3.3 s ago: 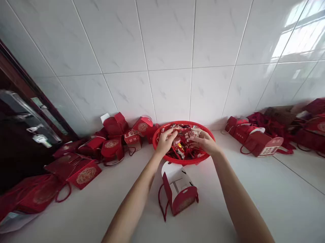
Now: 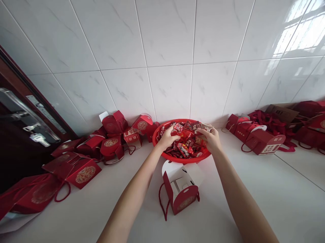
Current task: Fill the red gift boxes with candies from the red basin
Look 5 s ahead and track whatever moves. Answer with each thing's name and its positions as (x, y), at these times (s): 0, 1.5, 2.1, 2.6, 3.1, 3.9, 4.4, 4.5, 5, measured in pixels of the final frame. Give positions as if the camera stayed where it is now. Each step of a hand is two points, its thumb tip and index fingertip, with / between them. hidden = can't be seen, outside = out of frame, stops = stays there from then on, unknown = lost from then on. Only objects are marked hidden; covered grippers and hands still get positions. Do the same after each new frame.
red gift box with cord handles: (181, 190) (181, 192) (181, 193) (181, 193) (188, 201) (181, 193) stops
handful of red and tan wrapped candies: (204, 132) (189, 151) (179, 163) (178, 154) (185, 175) (176, 191) (176, 191) (176, 191) hidden
left hand: (180, 137)/(180, 124) (163, 187)/(169, 170) (164, 194)/(170, 169) (162, 195)/(170, 171) (167, 208)/(176, 191) (165, 197)/(168, 184) unknown
right hand: (196, 128)/(200, 126) (189, 164)/(185, 158) (174, 177)/(178, 167) (175, 158)/(178, 158) (186, 182)/(185, 181) (189, 172)/(181, 171) (188, 197)/(191, 187) (190, 194)/(191, 190) (193, 200)/(193, 200)

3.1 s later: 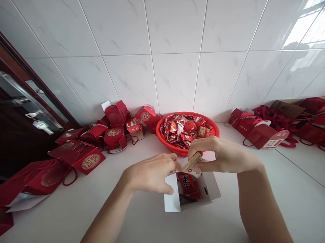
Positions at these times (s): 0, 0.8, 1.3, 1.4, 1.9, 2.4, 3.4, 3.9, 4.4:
red gift box with cord handles: (191, 188) (185, 181) (185, 181) (186, 182) (186, 183) (187, 183) (185, 179) (182, 183) (186, 172)
handful of red and tan wrapped candies: (191, 164) (181, 179) (181, 179) (181, 179) hidden hidden hidden hidden hidden
left hand: (171, 193)/(180, 179) (169, 184)/(172, 172) unknown
right hand: (192, 170)/(192, 169) (194, 162)/(186, 160) (193, 185)/(195, 175) (195, 182)/(195, 178) (197, 187)/(196, 187) (197, 177)/(196, 177) (205, 163)/(203, 156) (192, 153)/(193, 155) (189, 148)/(190, 150)

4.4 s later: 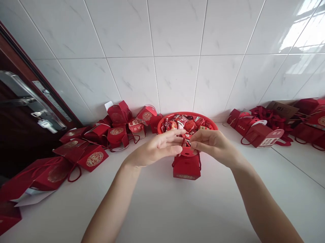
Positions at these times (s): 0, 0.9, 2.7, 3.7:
red gift box with cord handles: (187, 164) (204, 167) hidden (277, 149)
left hand: (184, 147)/(186, 131) (202, 158)/(196, 147) (180, 147)/(182, 143) (153, 108)/(152, 103)
right hand: (190, 144)/(190, 146) (202, 137)/(202, 137) unknown

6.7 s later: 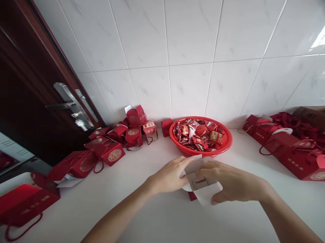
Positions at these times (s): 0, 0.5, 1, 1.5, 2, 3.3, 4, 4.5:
handful of red and yellow wrapped candies: hidden hidden hidden hidden (206, 135) (210, 133) stops
left hand: (186, 178)/(198, 159) (188, 192)/(190, 163) (195, 180)/(189, 158) (192, 144)/(194, 142) (199, 152)/(205, 147) (203, 153)/(199, 150) (202, 140)/(201, 139) (197, 128)/(195, 129)

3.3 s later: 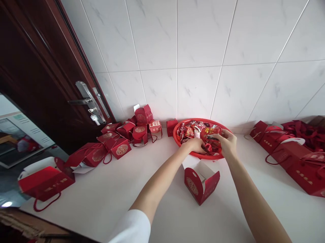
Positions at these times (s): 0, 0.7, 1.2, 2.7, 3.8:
left hand: (204, 155)/(201, 152) (205, 142)/(204, 142) (201, 130)/(199, 131) (200, 147)/(205, 145) (198, 145)/(201, 145)
right hand: (213, 133)/(215, 131) (221, 126)/(221, 129) (217, 126)/(217, 128) (219, 128)/(219, 129) (217, 129)/(220, 130)

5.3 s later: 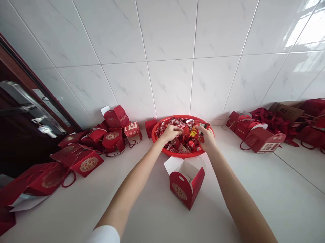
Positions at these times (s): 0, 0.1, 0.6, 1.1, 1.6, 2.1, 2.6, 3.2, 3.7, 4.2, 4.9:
red gift box with gold emblem and arched flaps: (186, 183) (186, 183) (186, 183) (186, 183) (186, 183) (186, 183) (186, 183) (183, 189) stops
handful of red and yellow wrapped candies: (197, 133) (197, 133) (195, 135) (193, 138) (196, 138) (195, 139) (194, 139) (201, 172) (203, 177) (204, 182) (190, 165)
dark red wrapped candy: hidden hidden (173, 127) (176, 128) (176, 141) (180, 167) (183, 167) (180, 168) (179, 169) (181, 173) (180, 189)
left hand: (182, 133)/(185, 133) (181, 131)/(183, 131) (179, 124)/(179, 127) (179, 124)/(180, 128) (180, 141)/(182, 139) (187, 171)/(187, 171) (188, 161)/(193, 165) (187, 157)/(192, 160) (189, 162)/(190, 165) (188, 190)/(192, 178) (178, 197)/(187, 176)
right hand: (195, 126)/(198, 125) (195, 126)/(198, 126) (191, 129)/(193, 127) (187, 133)/(189, 130) (191, 131)/(191, 128) (190, 134)/(190, 130) (189, 134)/(189, 130) (205, 185)/(185, 179) (207, 191)/(192, 187) (210, 197)/(194, 192) (185, 164)/(178, 161)

